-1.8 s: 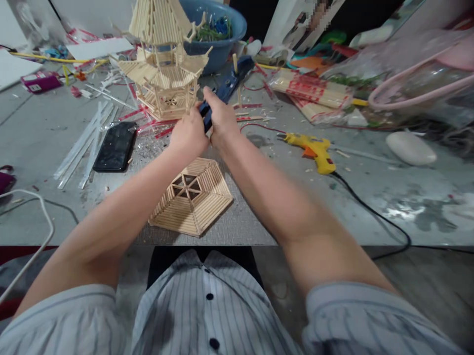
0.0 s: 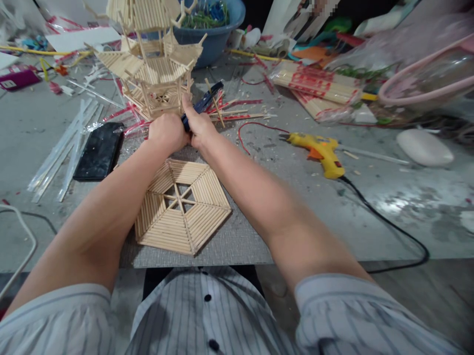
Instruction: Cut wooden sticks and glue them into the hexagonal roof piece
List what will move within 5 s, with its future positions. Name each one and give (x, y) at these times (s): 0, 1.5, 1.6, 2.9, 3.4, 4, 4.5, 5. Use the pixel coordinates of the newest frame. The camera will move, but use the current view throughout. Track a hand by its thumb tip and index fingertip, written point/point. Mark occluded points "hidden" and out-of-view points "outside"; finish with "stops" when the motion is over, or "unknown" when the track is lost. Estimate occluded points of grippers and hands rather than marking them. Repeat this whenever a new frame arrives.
blue pipe cutter: (203, 104) (201, 102) (202, 102) (176, 90) (216, 141) (221, 133) stops
short wooden stick piece: hidden hidden hidden hidden (231, 133) (220, 139) (211, 134) (204, 130)
left hand: (190, 134)/(178, 128) (185, 131)/(175, 125) (183, 131)/(174, 123) (174, 123)/(163, 117) (218, 160)/(208, 132) (216, 148)/(213, 151) (189, 156)/(190, 158) (197, 139)/(195, 145)

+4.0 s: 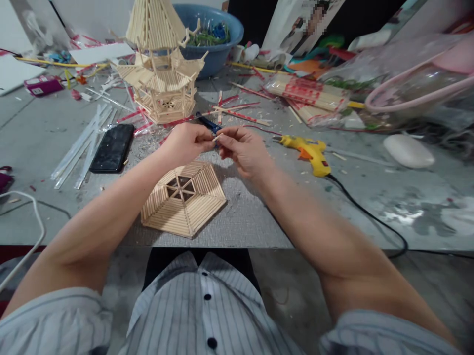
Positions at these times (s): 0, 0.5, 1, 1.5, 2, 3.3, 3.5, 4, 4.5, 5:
blue pipe cutter: (210, 125) (210, 125) (210, 125) (260, 114) (260, 86) (241, 112) (249, 107) (269, 108) (251, 111) (249, 111)
short wooden stick piece: (217, 138) (210, 134) (204, 131) (230, 134) (198, 118) (215, 147) (216, 154) (227, 135) (210, 129) (181, 189)
left hand: (213, 145)/(211, 149) (191, 155)/(192, 157) (198, 139)/(196, 144) (225, 144)/(223, 149) (200, 130)/(194, 129) (215, 156)/(210, 164) (211, 163)/(208, 169) (220, 145)/(217, 143) (208, 136)/(209, 145) (194, 186)/(189, 191)
right hand: (213, 137)/(218, 137) (218, 148)/(219, 149) (211, 144)/(212, 157) (242, 126)/(244, 125) (262, 129)/(255, 134) (215, 153)/(222, 150) (218, 150)/(224, 147) (231, 136)/(237, 134) (223, 149)/(226, 144) (227, 148)/(231, 144)

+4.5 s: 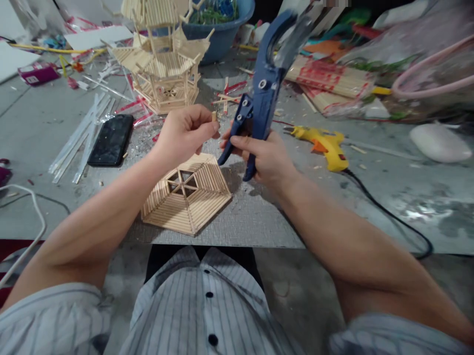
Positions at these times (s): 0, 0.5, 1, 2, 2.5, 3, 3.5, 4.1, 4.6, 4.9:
blue pipe cutter: (263, 94) (259, 96) (256, 99) (229, 122) (217, 138) (216, 137) (214, 137) (212, 136) (219, 132) (216, 136)
short wooden stick piece: (215, 117) (183, 184) (188, 170) (199, 141) (193, 136) (192, 134) (189, 135) (189, 132) (195, 129) (191, 132)
left hand: (212, 125)/(214, 135) (196, 181)/(191, 186) (191, 190)/(186, 199) (198, 149)/(199, 150) (195, 140)/(195, 141) (193, 142)/(194, 146) (193, 141)/(187, 148) (191, 138)/(190, 145) (193, 133)/(193, 143) (191, 137)/(190, 145)
right hand: (229, 139)/(233, 134) (233, 139)/(237, 135) (234, 141)/(237, 134) (237, 151)/(231, 120) (230, 158)/(220, 125) (230, 158)/(222, 134) (228, 160)/(221, 142) (227, 155)/(227, 146) (234, 153)/(229, 125) (229, 157)/(224, 132)

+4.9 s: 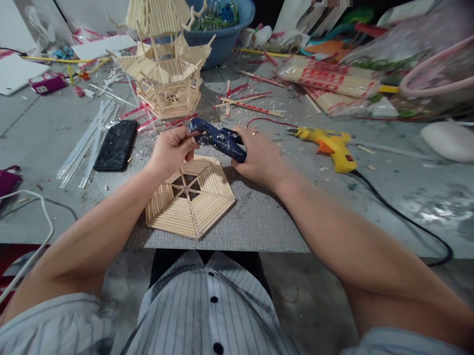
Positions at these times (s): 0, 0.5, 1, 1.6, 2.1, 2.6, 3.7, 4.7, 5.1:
blue pipe cutter: (219, 139) (219, 139) (218, 139) (237, 129) (249, 131) (233, 131) (225, 142) stops
short wooden stick piece: (194, 136) (194, 137) (193, 135) (196, 133) (199, 132) (200, 135) (207, 138) (205, 139) (203, 138)
left hand: (194, 141)/(193, 149) (196, 141)/(194, 151) (198, 139)/(193, 150) (194, 139)/(193, 141) (196, 138)/(193, 140) (201, 140)/(205, 130) (202, 134)/(194, 141) (205, 136)/(202, 147) (203, 137)/(200, 148)
right hand: (232, 160)/(227, 135) (232, 162)/(226, 138) (232, 161)/(227, 146) (256, 128)/(249, 105) (265, 111)/(241, 105) (242, 157)/(233, 125) (236, 161)/(234, 125) (234, 162)/(231, 130) (236, 165)/(231, 140)

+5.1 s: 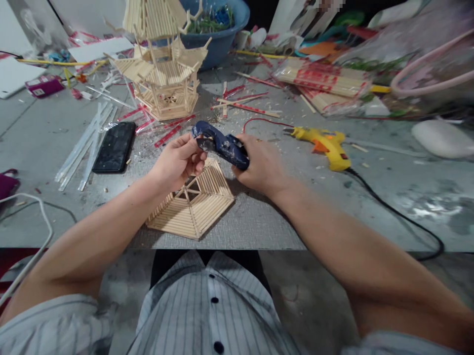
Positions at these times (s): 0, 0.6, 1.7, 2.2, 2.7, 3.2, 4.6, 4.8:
blue pipe cutter: (222, 144) (221, 143) (240, 123) (229, 139) (223, 139) (222, 143) (222, 145) (231, 130)
short wooden stick piece: (201, 139) (200, 140) (221, 154) (219, 164) (201, 135) (200, 139) (203, 140) (203, 141)
left hand: (201, 138)/(198, 149) (201, 138)/(197, 149) (219, 150)/(210, 169) (214, 163)/(215, 167) (198, 143)/(201, 150) (198, 144)/(192, 157) (203, 143)/(196, 156) (202, 147)/(201, 155)
right hand: (234, 165)/(229, 140) (232, 165)/(230, 149) (225, 156)/(225, 147) (221, 162)/(220, 152) (234, 160)/(229, 131) (235, 162)/(226, 135) (233, 166)/(229, 154) (239, 155)/(238, 135)

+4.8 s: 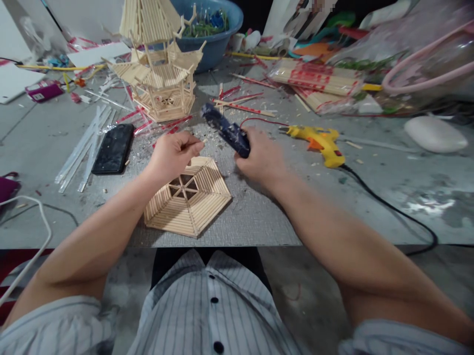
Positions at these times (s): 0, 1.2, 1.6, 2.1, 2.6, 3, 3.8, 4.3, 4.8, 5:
blue pipe cutter: (227, 130) (235, 132) (234, 134) (232, 135) (231, 136) (231, 137) (228, 137) (234, 124) (222, 142) (221, 143)
short wooden stick piece: (200, 141) hidden hidden hidden hidden hidden (214, 166) (210, 151) (199, 140) (200, 141)
left hand: (199, 147)/(198, 155) (191, 195)/(183, 201) (189, 195)/(181, 202) (189, 196)/(186, 200) (190, 197)/(184, 202) (191, 196)/(185, 202) (208, 168)/(206, 172) (206, 154)/(208, 157) (199, 145)/(203, 151) (200, 143)/(199, 152)
right hand: (235, 155)/(234, 135) (239, 150)/(243, 124) (235, 153)/(240, 126) (235, 154)/(240, 127) (241, 158)/(244, 127) (236, 156)/(239, 128) (215, 165)/(216, 153) (223, 160)/(225, 138) (230, 163)/(225, 136) (229, 163)/(224, 137)

